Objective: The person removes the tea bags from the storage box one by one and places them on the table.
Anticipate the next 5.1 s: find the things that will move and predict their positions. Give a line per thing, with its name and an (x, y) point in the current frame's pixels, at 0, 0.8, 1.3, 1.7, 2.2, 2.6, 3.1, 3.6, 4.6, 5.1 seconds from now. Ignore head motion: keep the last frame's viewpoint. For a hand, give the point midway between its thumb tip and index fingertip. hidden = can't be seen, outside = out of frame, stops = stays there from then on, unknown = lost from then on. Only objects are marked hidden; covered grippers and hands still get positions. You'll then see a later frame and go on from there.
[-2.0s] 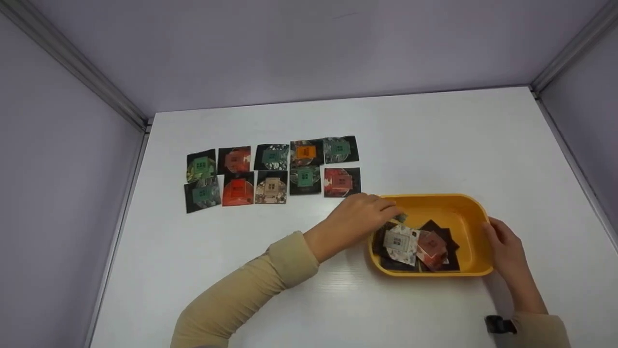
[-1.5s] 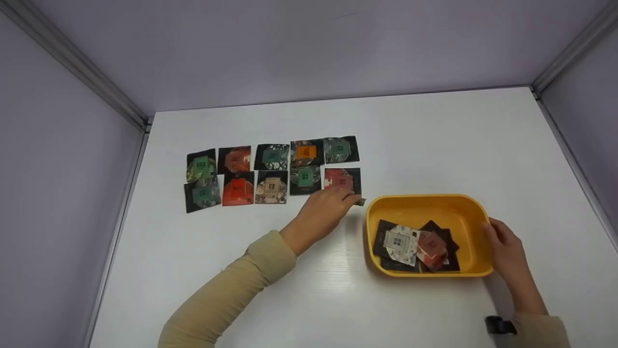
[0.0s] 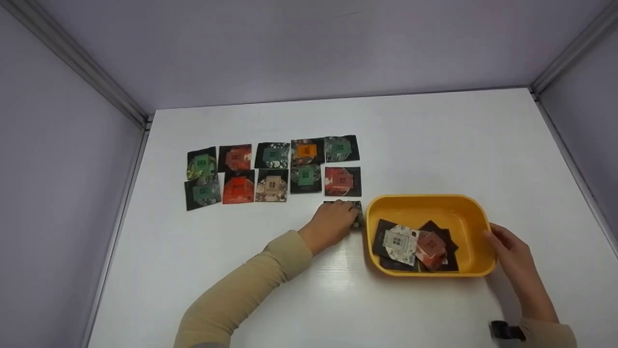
white and black tea bag: (397, 242) (397, 242) (400, 240) (400, 241) (395, 228) (391, 214) (331, 203) (306, 209) stops
left hand: (352, 217) (412, 226) (405, 252) (405, 251) (408, 228) (383, 212) (329, 202) (312, 209) (360, 205) (435, 235)

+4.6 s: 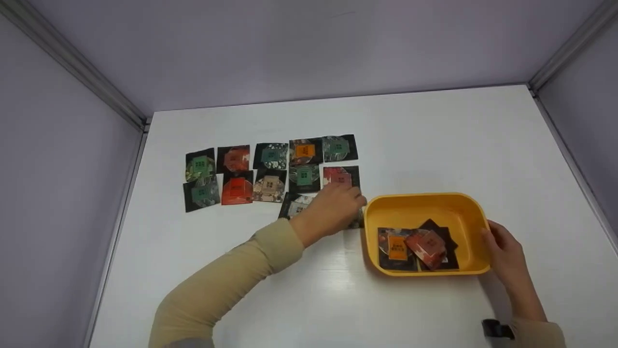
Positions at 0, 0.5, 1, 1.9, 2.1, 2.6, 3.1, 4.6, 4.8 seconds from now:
red tea bag: (430, 245) (430, 245) (434, 257) (450, 253) (447, 252) (404, 244) (310, 213) (270, 220) (269, 217)
left hand: (358, 205) (434, 233) (440, 244) (443, 246) (442, 244) (400, 235) (308, 209) (277, 223) (286, 224)

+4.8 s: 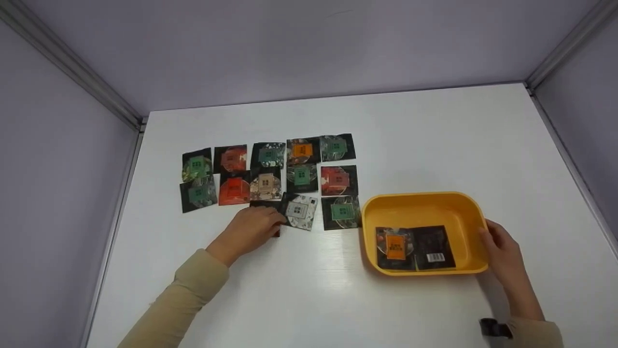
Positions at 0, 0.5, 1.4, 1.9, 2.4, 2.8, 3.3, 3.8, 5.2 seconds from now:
black tea bag with barcode: (434, 247) (434, 247) (434, 247) (443, 261) (437, 249) (434, 248) (442, 245) (452, 255) (318, 243)
left hand: (284, 224) (333, 231) (445, 230) (437, 250) (440, 255) (442, 255) (440, 254) (444, 245) (318, 240)

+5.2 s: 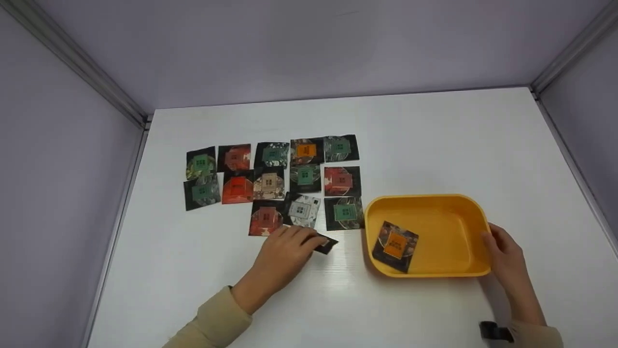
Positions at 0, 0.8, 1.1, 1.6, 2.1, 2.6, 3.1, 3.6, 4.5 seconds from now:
black tea bag with barcode: (322, 243) (239, 213) (235, 214) (234, 216) stops
orange-label tea bag: (395, 246) (395, 246) (395, 246) (395, 246) (395, 246) (395, 246) (395, 246) (403, 250) (409, 239)
left hand: (321, 240) (240, 213) (240, 216) (244, 222) (300, 219) (375, 229) (402, 242) (400, 247) (407, 248)

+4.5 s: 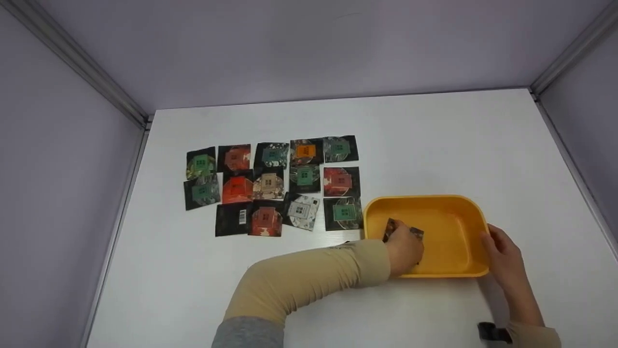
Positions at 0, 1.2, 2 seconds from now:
orange-label tea bag: (404, 238) (306, 218) (196, 216)
left hand: (405, 249) (307, 220) (204, 219)

